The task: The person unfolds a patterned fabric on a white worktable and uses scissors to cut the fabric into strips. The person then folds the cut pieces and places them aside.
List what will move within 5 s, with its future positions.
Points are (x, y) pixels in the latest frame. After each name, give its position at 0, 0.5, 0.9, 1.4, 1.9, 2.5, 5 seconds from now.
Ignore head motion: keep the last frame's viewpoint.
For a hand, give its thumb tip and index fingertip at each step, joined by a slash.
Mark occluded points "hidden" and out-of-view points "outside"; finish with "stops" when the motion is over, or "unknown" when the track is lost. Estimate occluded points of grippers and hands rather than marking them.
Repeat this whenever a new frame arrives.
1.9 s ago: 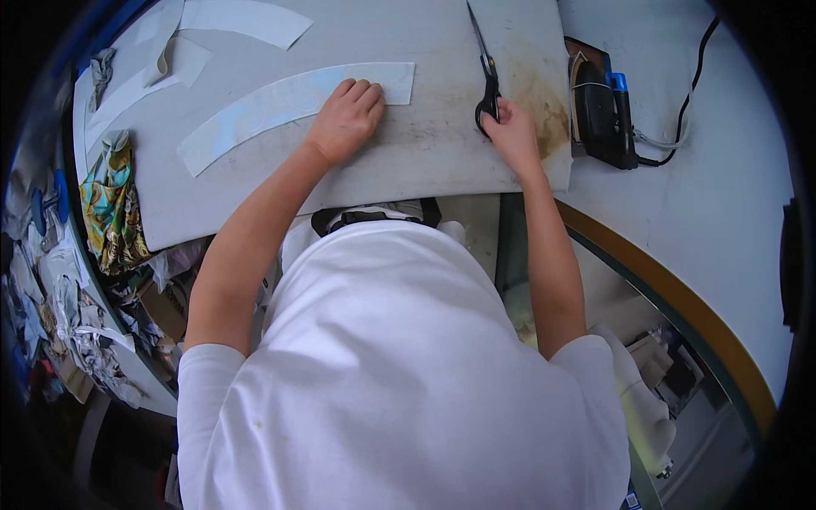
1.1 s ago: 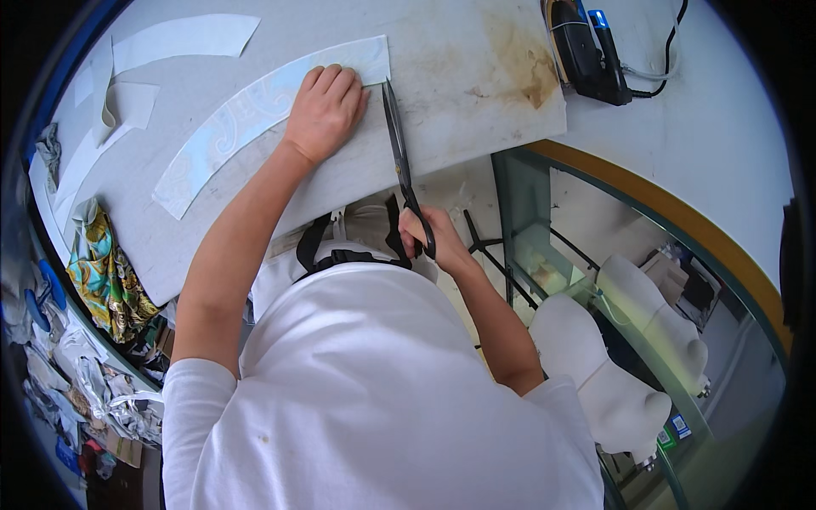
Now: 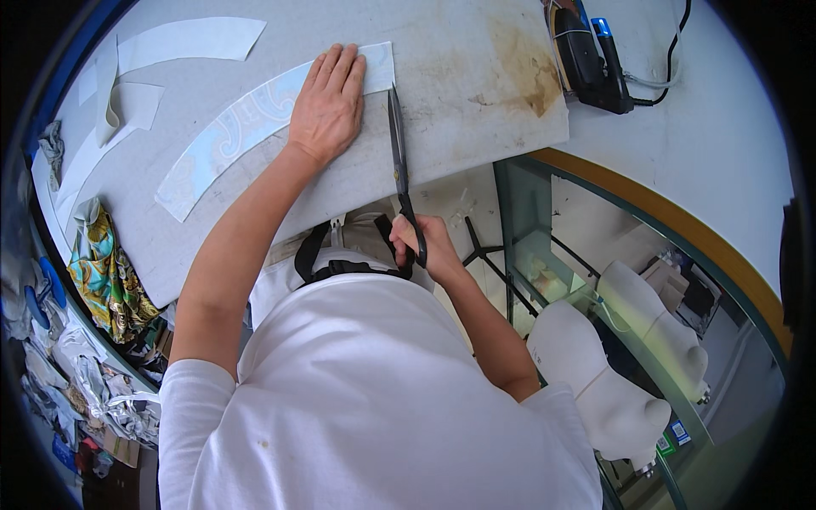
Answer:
large black scissors: (403, 185) (401, 182) (401, 183) (401, 182) (401, 181) (397, 180) (400, 149)
right hand: (394, 217)/(396, 241) (382, 210)/(392, 235) (382, 210)/(393, 234) (384, 211)/(393, 235) (381, 210)/(393, 234) (379, 211)/(394, 240) (377, 178)/(395, 209)

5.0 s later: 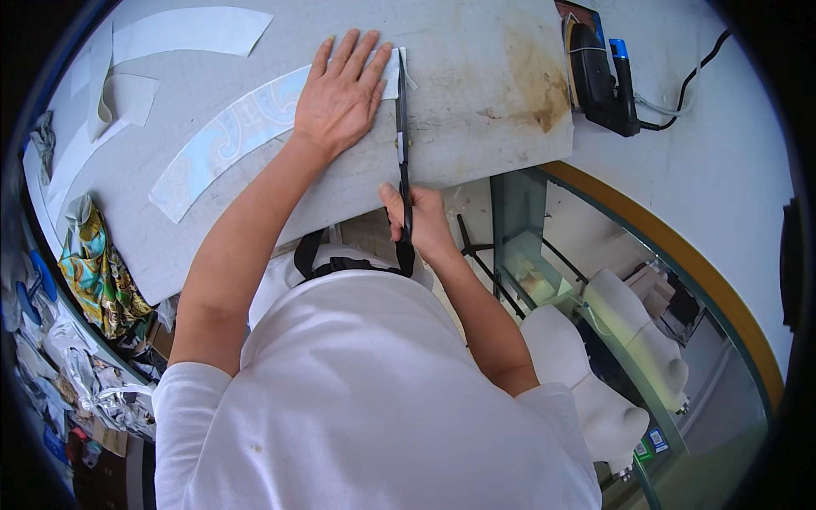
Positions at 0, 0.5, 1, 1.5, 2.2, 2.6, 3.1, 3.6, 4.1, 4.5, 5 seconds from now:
large black scissors: (403, 156) (404, 154) (402, 154) (490, 180) (515, 81) (499, 16) (506, 49) stops
pale blue curved fabric strip: (261, 112) (261, 112) (261, 112) (262, 112) (262, 112) (258, 113) (250, 126) outside outside outside outside
right hand: (380, 187)/(395, 218) (382, 185)/(396, 218) (379, 185)/(396, 216) (461, 206)/(459, 234) (498, 109)/(514, 133) (458, 64)/(471, 53) (364, 66)/(370, 47) outside outside (221, 100)/(220, 80) (191, 233)/(191, 219)

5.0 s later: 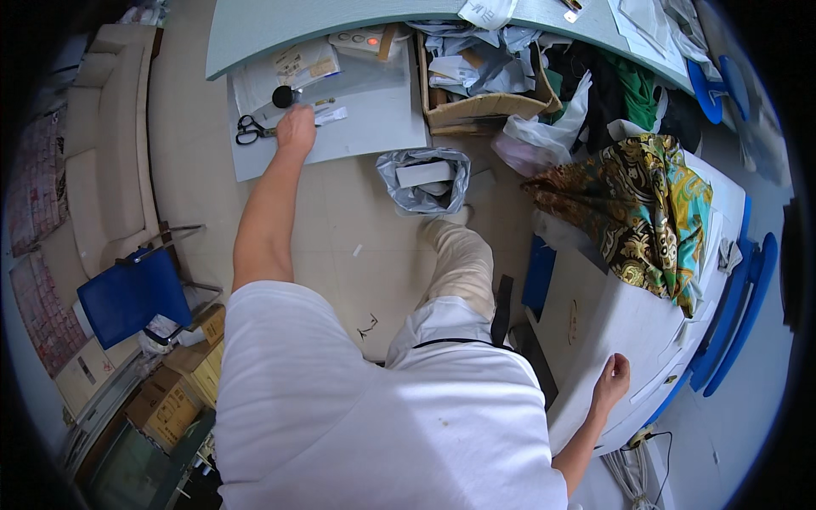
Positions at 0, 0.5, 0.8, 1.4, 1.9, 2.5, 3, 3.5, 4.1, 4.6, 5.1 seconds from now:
green and gold patterned fabric: (644, 214) (644, 214) (644, 214) (644, 214) (644, 214) (673, 202) (669, 251) (655, 273) (621, 261) (641, 269) (686, 279)
thin blue-tipped pen: hidden (326, 102) (336, 79) (404, 99) (610, 404) (590, 439) (662, 369) (640, 248) (322, 104) hidden hidden
thin blue-tipped pen: hidden hidden hidden hidden hidden hidden hidden (699, 224) (699, 224) (699, 224) (674, 343)
left hand: (304, 121)/(306, 116) (324, 107)/(325, 101) (333, 85)/(332, 80) (409, 107)/(407, 106) (619, 384)/(615, 389) (683, 217)/(687, 206) (661, 282)/(673, 278) (641, 243)/(638, 249) (319, 101)/(319, 107) (626, 280)/(649, 257) (687, 271)/(698, 254)
right hand: (613, 358)/(615, 357) (599, 353)/(599, 353) (594, 355)/(594, 354) (572, 335)/(575, 331) (622, 395)/(625, 380) (597, 429)/(597, 421) (661, 364)/(671, 355) (647, 251)/(665, 223) (667, 239)/(676, 222) (672, 234)/(681, 222) (664, 334)/(665, 330)

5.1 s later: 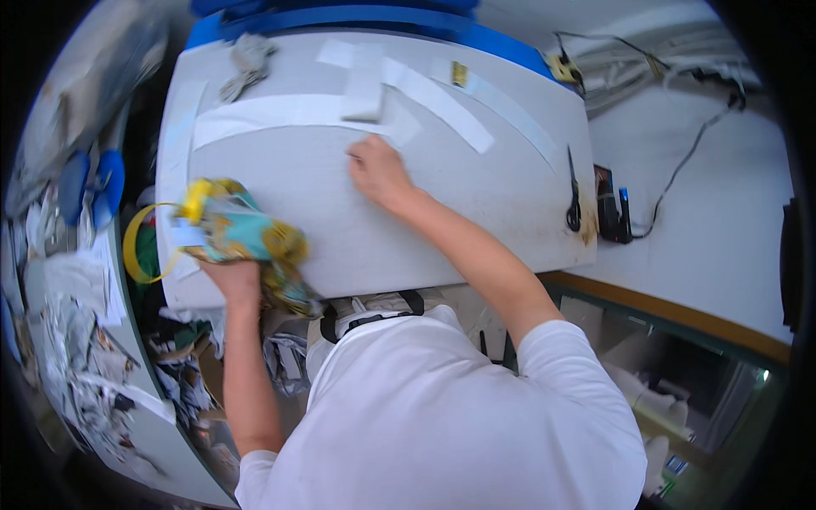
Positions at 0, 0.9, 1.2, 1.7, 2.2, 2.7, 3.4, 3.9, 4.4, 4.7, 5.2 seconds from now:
pale blue curved fabric strip: (513, 115) (513, 115) (513, 115) (513, 115) (513, 115) (498, 105) (534, 97) stops
green and gold patterned fabric: (242, 240) (322, 111) (322, 111) (322, 111) (322, 111) (322, 111) (293, 118) (257, 170) (338, 266) (380, 221) (373, 238)
folded white fabric strip: (363, 84) (363, 84) (363, 84) (363, 84) (363, 84) (363, 84) (363, 84) (364, 81) (411, 76) (420, 64) (293, 154)
white curved fabric strip: (436, 99) (436, 99) (436, 99) (436, 99) (436, 99) (436, 99) (436, 99) (436, 99) (376, 67) (382, 50) (343, 89)
thin blue-tipped pen: (357, 156) (522, 106) (521, 109) (521, 109) (523, 111) (547, 138) (548, 121) (501, 111) stops
left hand: (239, 227)/(218, 215) (499, 134)/(506, 115) (501, 135)/(505, 118) (500, 134)/(505, 118) (499, 135)/(505, 118) (473, 103)/(468, 84) (336, 150)/(312, 120) (180, 260)/(173, 231) (473, 305)/(503, 290) (387, 236)/(381, 213) (288, 176)/(294, 168)
right hand: (356, 162)/(354, 158) (507, 106)/(505, 106) (507, 110)/(504, 109) (509, 111)/(506, 111) (516, 113)/(513, 112) (539, 137)/(542, 134) (544, 129)/(545, 115) (380, 118)/(387, 112) (429, 94)/(434, 95) (436, 80)/(440, 76) (337, 189)/(333, 162)

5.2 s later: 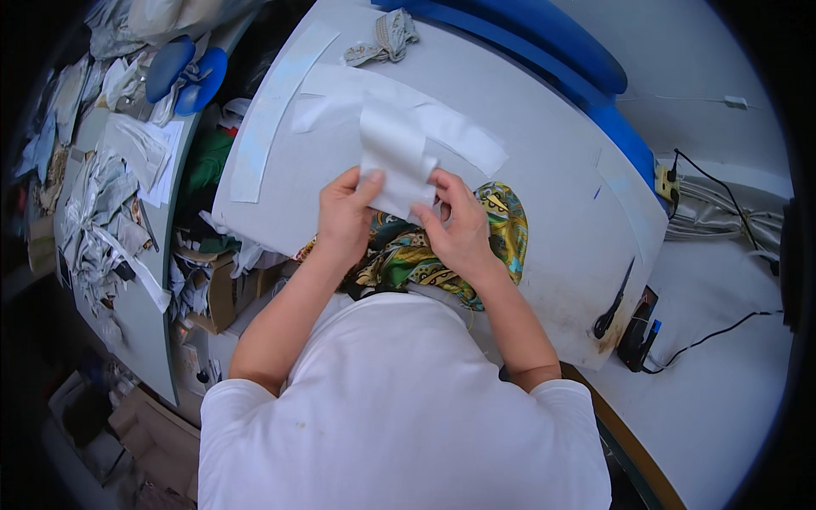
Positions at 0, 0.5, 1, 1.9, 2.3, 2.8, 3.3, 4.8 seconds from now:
folded white fabric strip: (395, 159) (349, 179) (349, 205) (337, 221) (337, 221) (351, 214) (344, 217) (309, 346)
white curved fabric strip: (467, 110) (397, 147) (479, 81) (339, 64) (275, 212) (178, 205) (137, 82) hidden
white curved fabric strip: (414, 108) (414, 108) (414, 108) (414, 108) (414, 108) (367, 108) (421, 104) (357, 340)
left hand: (381, 174)/(389, 167) (302, 191)/(313, 180) (329, 243)/(335, 233) (329, 175)/(293, 122) (258, 195)/(261, 170) (169, 188)/(165, 169) (132, 78)/(133, 70) (288, 325)/(297, 318)
right hand: (418, 208)/(427, 183) (438, 167)/(433, 163) (522, 66)/(501, 50) (370, 48)/(374, 37) (395, 76)/(401, 60) (371, 146)/(385, 125) (403, 125)/(411, 119) (304, 347)/(305, 325)

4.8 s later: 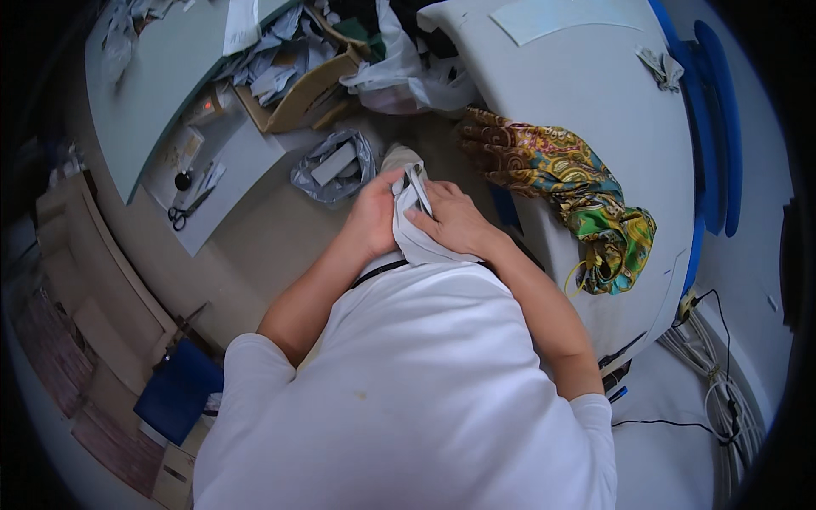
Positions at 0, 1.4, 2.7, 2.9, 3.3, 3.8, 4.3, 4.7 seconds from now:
pale blue curved fabric strip: (574, 15) (574, 15) (571, 11) (628, 34) (669, 237) (628, 283) (623, 278) (623, 279)
green and gold patterned fabric: (571, 189) (580, 197) (597, 98) stops
left hand: (409, 177)/(429, 177) (494, 158)/(499, 128) (495, 27)/(485, 16) outside (663, 159)/(661, 148) (629, 221)/(625, 211) (616, 215)/(610, 206) (619, 216)/(610, 211)
right hand: (412, 215)/(419, 191) (620, 262)/(629, 271) (624, 23)/(628, 27) (687, 86)/(681, 84) (655, 309)/(653, 303) (618, 327)/(617, 324) (616, 324)/(611, 319) (615, 325)/(611, 321)

